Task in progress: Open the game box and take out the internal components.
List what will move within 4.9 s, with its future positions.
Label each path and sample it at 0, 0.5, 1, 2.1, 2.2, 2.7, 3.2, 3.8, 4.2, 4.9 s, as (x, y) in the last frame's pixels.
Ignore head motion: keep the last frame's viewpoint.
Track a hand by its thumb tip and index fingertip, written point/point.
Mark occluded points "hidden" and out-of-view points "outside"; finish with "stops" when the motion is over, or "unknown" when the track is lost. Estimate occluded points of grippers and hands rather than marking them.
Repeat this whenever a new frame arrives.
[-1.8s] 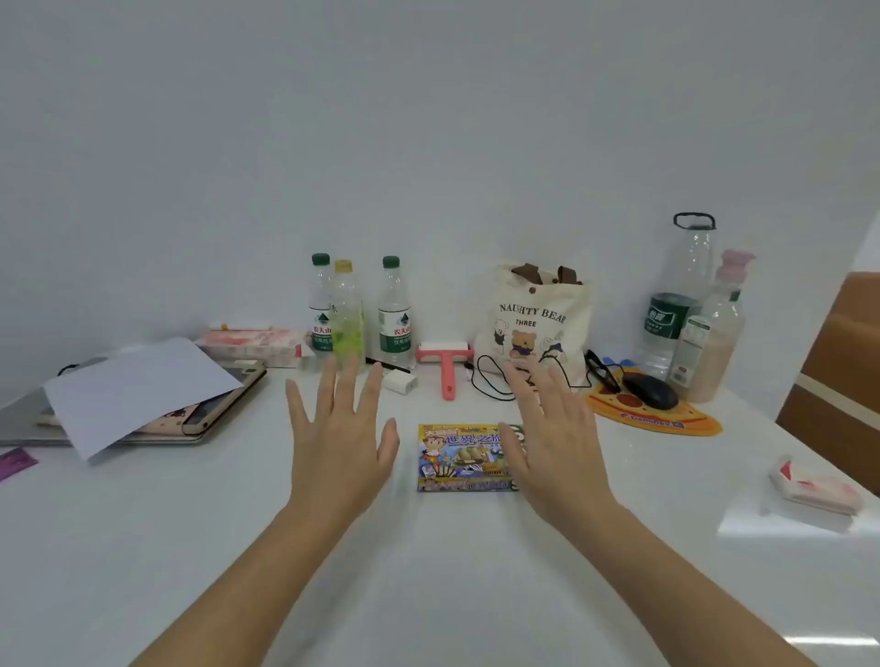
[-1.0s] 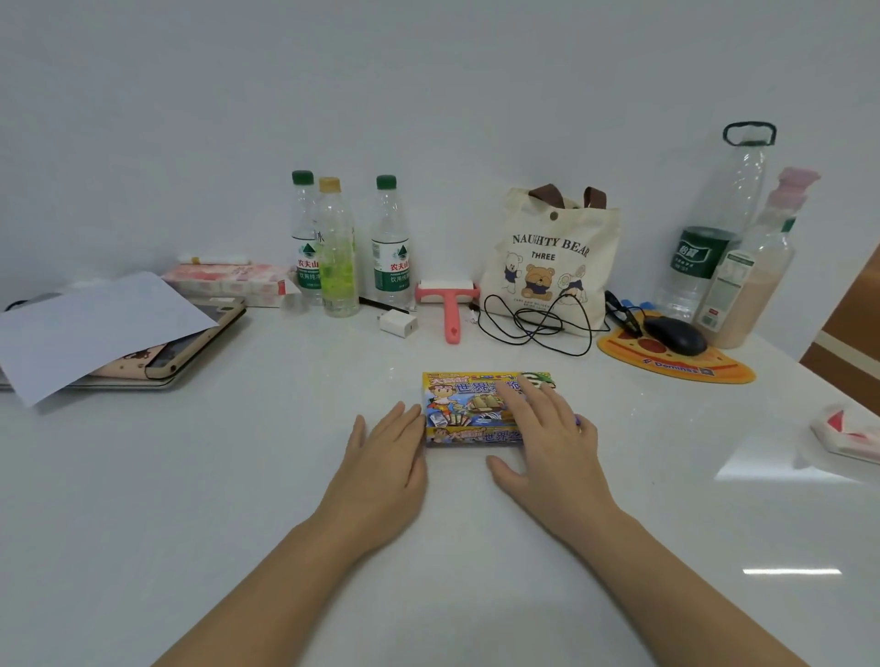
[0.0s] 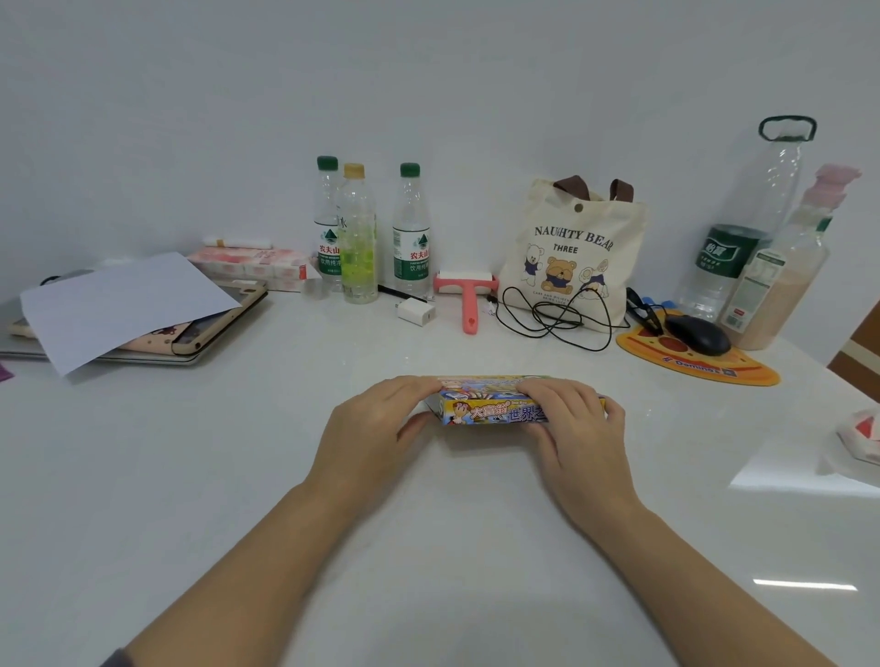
colorful game box: (506, 400) (506, 401) (491, 410) (498, 401) (490, 402) (496, 397) (502, 395) (506, 395) (503, 398) (483, 412)
left hand: (424, 411)/(438, 382) (422, 407)/(434, 386) (396, 406)/(420, 404) (381, 394)/(397, 377) (373, 396)/(392, 378) (390, 389)/(417, 385) (447, 406)/(441, 368) (452, 417)/(433, 383) (415, 396)/(426, 417) (404, 417)/(413, 428)

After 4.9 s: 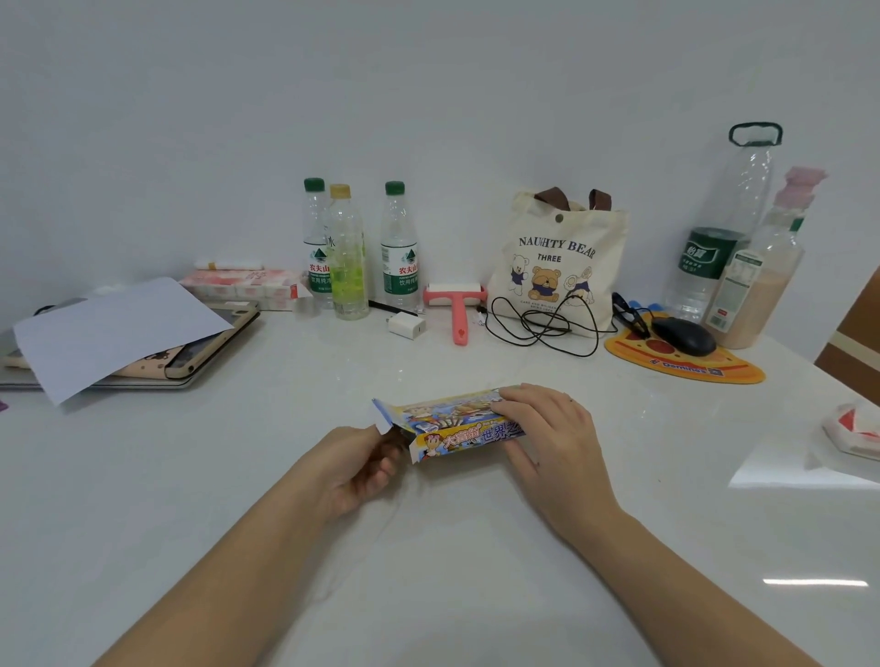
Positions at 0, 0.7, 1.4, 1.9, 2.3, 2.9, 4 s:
colorful game box: (470, 422) (471, 421) (493, 431) (490, 423) (500, 423) (504, 425) (491, 457)
blue plastic tray of game pieces: hidden hidden hidden hidden (418, 461) (399, 450) (391, 485)
colorful paper game map: hidden hidden hidden hidden hidden (399, 440) (387, 464)
left hand: (395, 431)/(404, 441) (411, 435)/(414, 440) (422, 447)/(427, 448) (417, 454)/(433, 449) (408, 434)/(412, 433) (386, 426)/(396, 418) (359, 420)/(376, 422)
right hand: (511, 434)/(496, 404) (515, 431)/(502, 431) (554, 401)/(562, 389) (554, 404)/(562, 376) (564, 402)/(561, 381) (573, 402)/(567, 379) (486, 481)/(493, 381)

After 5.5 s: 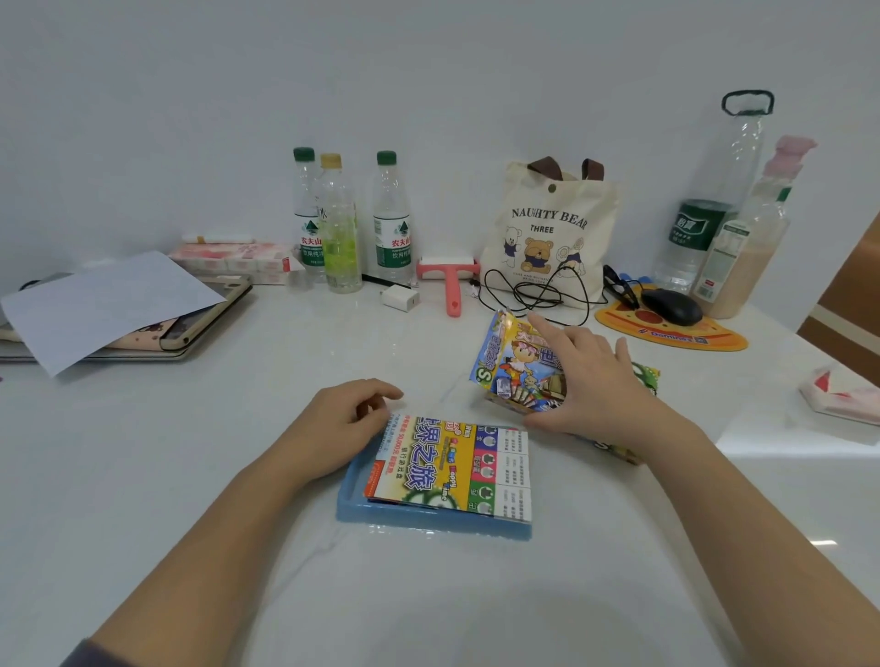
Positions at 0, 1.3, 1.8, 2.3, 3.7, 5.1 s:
colorful game box: (557, 382) (493, 376) (515, 365) (542, 382) (483, 328) (486, 335)
colorful paper game map: (451, 465) (451, 465) (451, 465) (451, 465) (451, 465) (480, 449)
pink and white instruction sheet: hidden hidden (414, 357) (365, 371) (369, 335) (378, 338)
left hand: (385, 407)/(405, 395) (429, 390)/(437, 374) (391, 361)/(393, 360) (301, 369)/(315, 362) (376, 352)/(367, 361) (366, 394)/(379, 386)
right hand: (516, 414)/(534, 305) (464, 432)/(464, 303) (489, 415)/(491, 294) (505, 411)/(511, 324) (481, 344)/(463, 332) (499, 479)/(496, 390)

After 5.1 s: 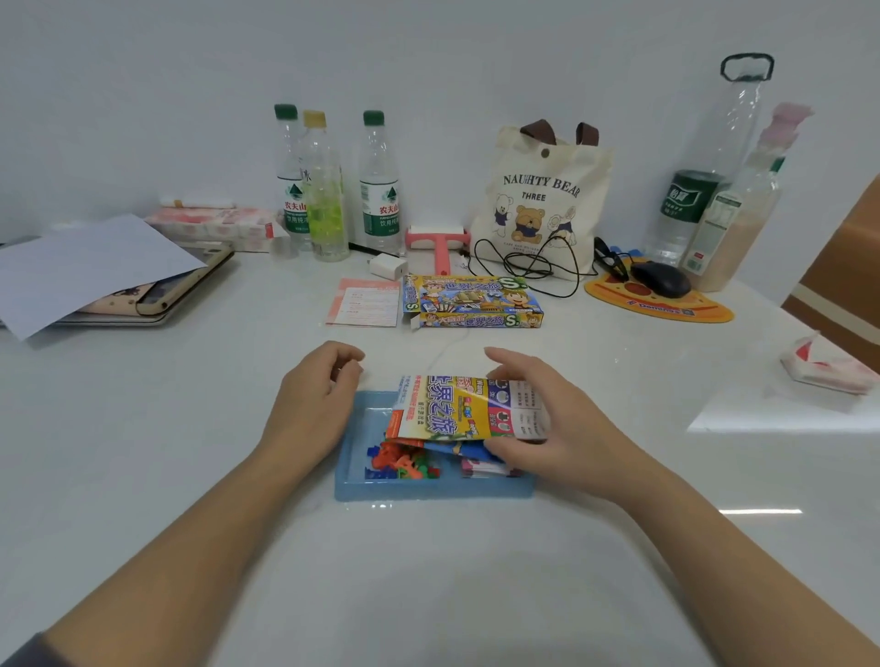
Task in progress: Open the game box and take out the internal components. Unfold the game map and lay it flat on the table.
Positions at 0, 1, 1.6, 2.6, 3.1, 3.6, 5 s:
blue plastic tray of game pieces: (435, 454) (425, 425) (402, 398) (359, 377) (359, 377) (359, 377) (350, 375)
colorful paper game map: (467, 414) (501, 357) (506, 348) (513, 350) stops
small play money notes: (485, 468) (485, 468) (485, 468) (484, 436) (477, 440) (477, 442) (417, 352)
left hand: (352, 359)/(365, 352) (416, 452)/(419, 379) (407, 418)/(395, 359) (496, 430)/(471, 405) (484, 436)/(466, 417) (482, 432)/(470, 424) (425, 344)/(411, 340)
right hand: (486, 441)/(484, 354) (544, 359)/(522, 357) (555, 355)/(532, 350) (556, 357)/(536, 358) (553, 359)/(533, 359) (550, 359)/(531, 359) (557, 360)/(537, 363)

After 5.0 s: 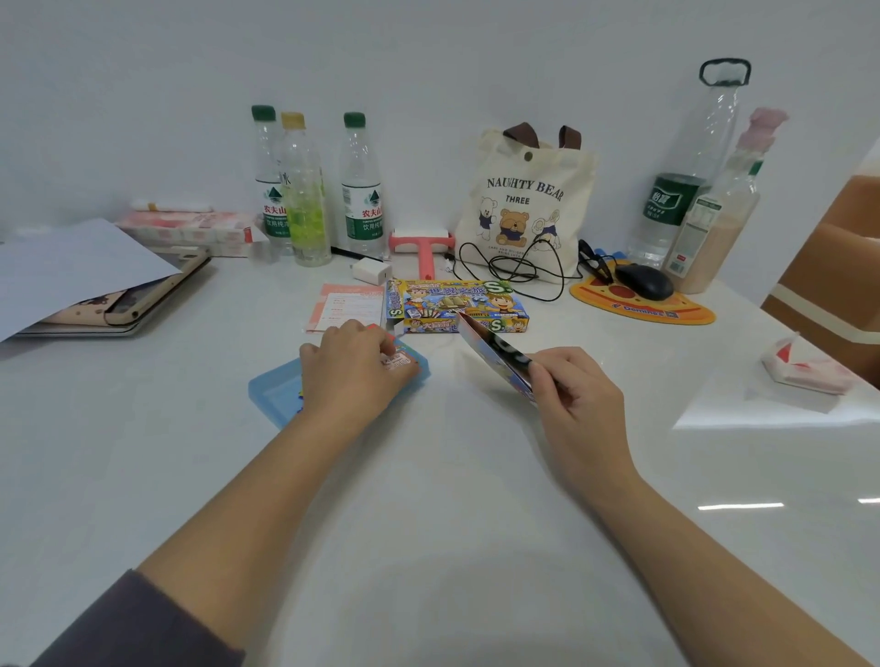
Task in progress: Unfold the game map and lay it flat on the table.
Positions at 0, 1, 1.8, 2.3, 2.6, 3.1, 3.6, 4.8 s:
blue plastic tray of game pieces: (330, 385) (275, 386) stops
colorful paper game map: (498, 355) (465, 386) (466, 408) (434, 418) (438, 423) (457, 413) (451, 408) (441, 441)
small play money notes: (399, 360) (328, 358) stops
left hand: (407, 352)/(394, 347) (402, 355)/(393, 347) (400, 388)/(414, 380) (410, 384)/(422, 396) (417, 388)/(406, 372) (483, 430)/(448, 370) (502, 440)/(448, 357) (395, 365)/(423, 356)
right hand: (541, 367)/(522, 371) (503, 387)/(488, 377) (497, 380)/(509, 335) (517, 375)/(493, 380) (505, 384)/(485, 391) (513, 375)/(491, 382) (484, 395)/(474, 401) (489, 376)/(487, 367)

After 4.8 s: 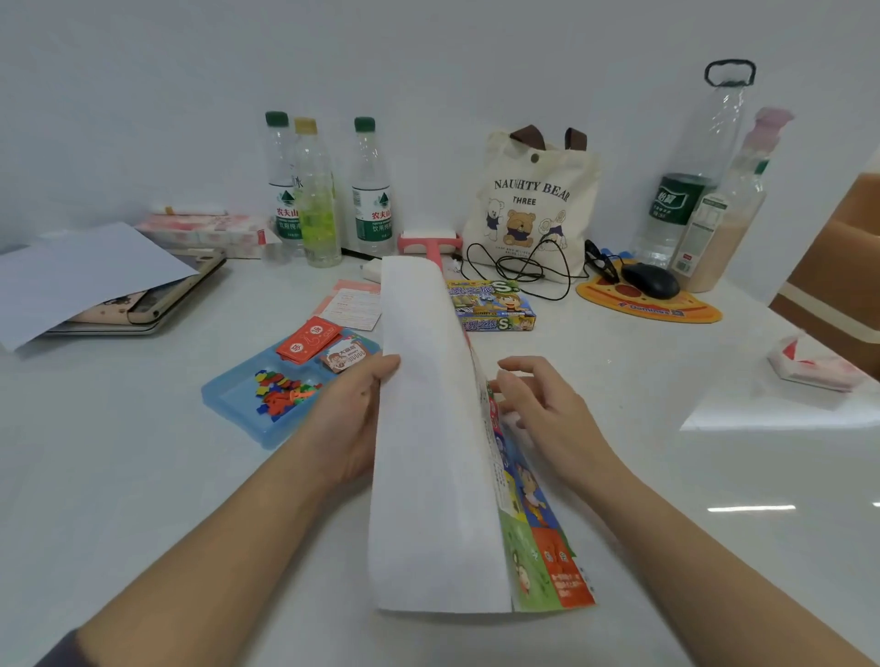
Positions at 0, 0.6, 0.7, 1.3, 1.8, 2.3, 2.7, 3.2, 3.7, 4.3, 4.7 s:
colorful paper game map: (451, 433) (472, 436) (468, 436) (477, 340) (474, 341) (469, 345) (469, 345) (472, 352) (467, 343) (458, 356) (453, 339)
left hand: (406, 361)/(434, 352) (402, 371)/(439, 348) (386, 362)/(410, 343) (316, 300)/(338, 294) (353, 310)/(344, 299) (340, 326)/(344, 308) (343, 328)/(345, 306) (325, 320)/(349, 322) (315, 338)/(356, 311) (370, 353)/(368, 358) (383, 353)/(385, 353)
right hand: (497, 371)/(495, 363) (509, 385)/(485, 391) (530, 393)/(511, 400) (625, 313)/(614, 299) (584, 334)/(608, 325) (580, 351)/(597, 331) (593, 343)/(595, 330) (607, 335)/(593, 328) (586, 346)/(573, 327) (541, 371)/(512, 352) (528, 372)/(511, 364)

